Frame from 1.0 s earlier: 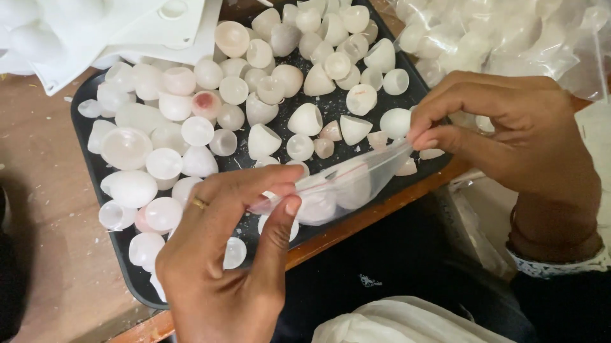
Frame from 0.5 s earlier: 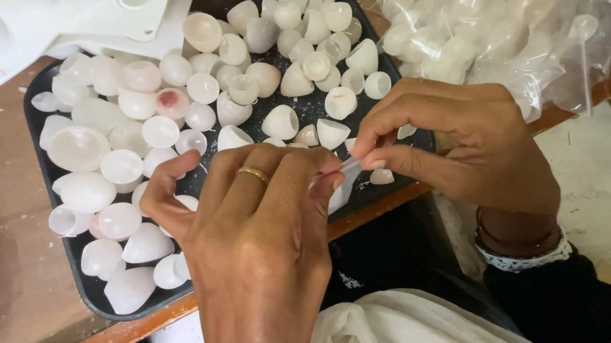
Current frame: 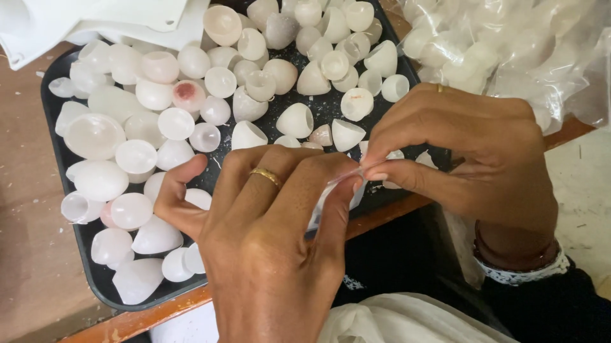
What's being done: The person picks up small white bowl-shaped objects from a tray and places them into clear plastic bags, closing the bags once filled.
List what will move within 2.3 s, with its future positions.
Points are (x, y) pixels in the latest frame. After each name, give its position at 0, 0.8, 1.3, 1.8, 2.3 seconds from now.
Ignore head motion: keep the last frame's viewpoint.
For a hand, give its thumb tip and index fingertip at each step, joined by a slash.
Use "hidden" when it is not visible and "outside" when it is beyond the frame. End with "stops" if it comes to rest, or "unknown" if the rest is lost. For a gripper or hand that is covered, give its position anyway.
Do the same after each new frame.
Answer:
clear zip bag containing white cups: (339, 192) (337, 189) (338, 194) (325, 195) (312, 197)
left hand: (351, 177)/(344, 169) (336, 188)/(333, 175) (318, 199)/(320, 189) (300, 196)/(296, 192) (270, 208)/(261, 198)
right hand: (364, 175)/(374, 154) (372, 165)/(381, 153) (379, 164)/(385, 156) (380, 157)/(390, 150) (387, 151)/(392, 126)

